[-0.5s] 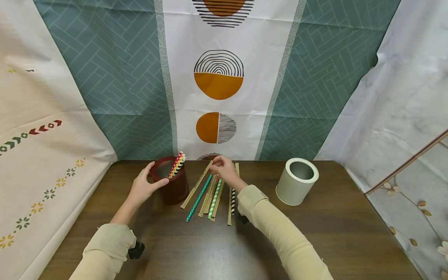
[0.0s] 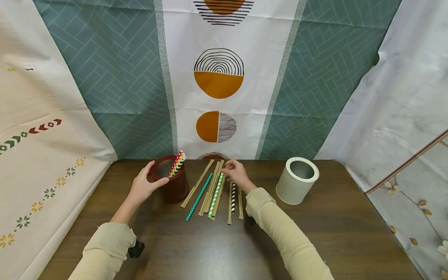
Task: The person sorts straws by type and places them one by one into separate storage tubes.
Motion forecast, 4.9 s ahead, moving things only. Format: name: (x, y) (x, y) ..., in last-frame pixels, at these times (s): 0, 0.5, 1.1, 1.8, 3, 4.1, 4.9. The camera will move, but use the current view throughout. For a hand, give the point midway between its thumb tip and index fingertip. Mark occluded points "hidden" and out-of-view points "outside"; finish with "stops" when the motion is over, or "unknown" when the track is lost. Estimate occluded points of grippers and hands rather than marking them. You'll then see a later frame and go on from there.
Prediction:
black and white striped straw: (233, 194) (233, 194) (231, 191) (235, 190) (237, 189) (226, 173) (208, 150)
right hand: (221, 167) (230, 172) (229, 176) (229, 179) (231, 177) (226, 163) (212, 141)

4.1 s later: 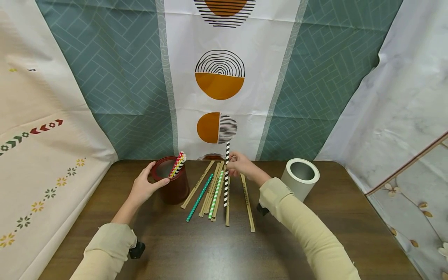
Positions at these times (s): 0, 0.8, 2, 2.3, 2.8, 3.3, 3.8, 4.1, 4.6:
black and white striped straw: (227, 174) (209, 151) (189, 156) (185, 159) (179, 168) stops
right hand: (227, 164) (213, 142) (193, 150) (188, 155) (189, 161) (199, 162) (207, 164) (210, 167) (214, 173)

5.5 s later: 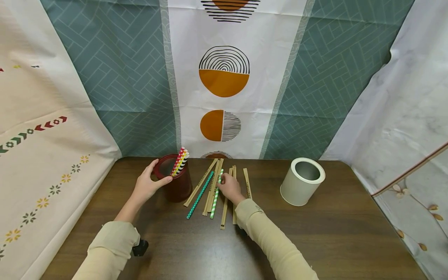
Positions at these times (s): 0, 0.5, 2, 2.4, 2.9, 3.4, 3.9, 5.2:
light green and white striped straw: (217, 193) (218, 194) (226, 186) (225, 173) (222, 159) (215, 144) (199, 148) (186, 157)
right hand: (216, 181) (217, 184) (222, 171) (224, 163) (225, 149) (220, 136) (204, 139) (187, 155)

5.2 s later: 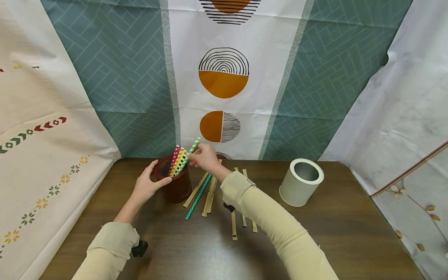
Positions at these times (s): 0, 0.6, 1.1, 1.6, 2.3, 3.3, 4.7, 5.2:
light green and white striped straw: (186, 157) (181, 165) stops
teal dotted straw: (199, 195) (199, 195) (199, 195) (199, 195) (198, 195) (207, 203) (214, 208) (214, 206)
right hand: (187, 155) (191, 165) (197, 171) (200, 179) (198, 185) (205, 192) stops

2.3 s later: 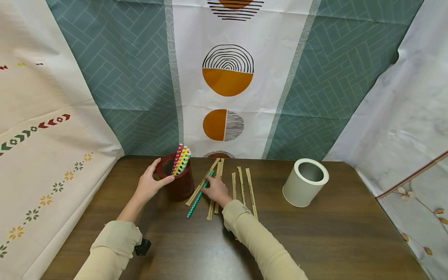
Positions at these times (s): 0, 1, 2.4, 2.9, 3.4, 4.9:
teal dotted straw: (201, 194) (209, 202) (217, 207) (217, 205) (214, 187) (194, 145)
right hand: (200, 184) (208, 191) (210, 194) (209, 192) (210, 175) (195, 139)

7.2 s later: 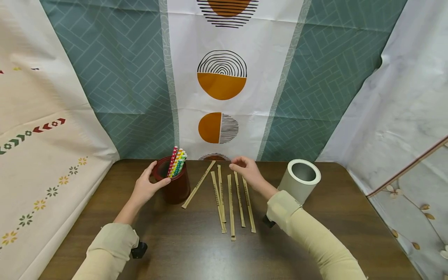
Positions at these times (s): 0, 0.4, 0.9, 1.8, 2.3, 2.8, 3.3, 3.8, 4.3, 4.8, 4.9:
straw in brown paper wrapper: (199, 184) (199, 184) (199, 184) (199, 184) (199, 184) (199, 184) (199, 184) (206, 173) (209, 181) (215, 189) (216, 189)
left hand: (160, 170) (159, 170) (155, 174) (180, 199) (197, 200) (205, 195) (210, 185) (210, 180) (210, 184) (214, 190) (214, 191)
right hand: (228, 165) (243, 166) (272, 167) (308, 170) (312, 174) stops

